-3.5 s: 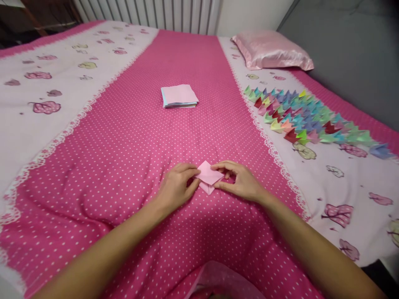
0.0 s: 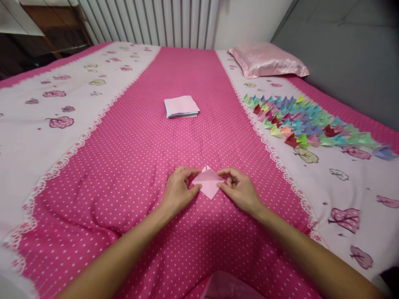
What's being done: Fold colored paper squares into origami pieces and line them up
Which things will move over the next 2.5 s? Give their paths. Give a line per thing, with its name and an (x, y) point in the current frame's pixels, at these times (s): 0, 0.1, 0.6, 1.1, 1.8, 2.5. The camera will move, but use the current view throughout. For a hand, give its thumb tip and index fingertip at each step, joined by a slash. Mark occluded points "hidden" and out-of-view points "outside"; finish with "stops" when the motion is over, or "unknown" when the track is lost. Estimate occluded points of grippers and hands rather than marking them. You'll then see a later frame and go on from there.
left hand: (199, 184)/(199, 173) (197, 184)/(201, 176) (199, 188)/(202, 187) (203, 189)/(203, 185) (197, 184)/(190, 187) (215, 194)/(210, 187)
right hand: (219, 184)/(216, 176) (220, 184)/(215, 176) (221, 192)/(213, 186) (215, 191)/(209, 184) (219, 184)/(227, 186) (214, 187)/(213, 178)

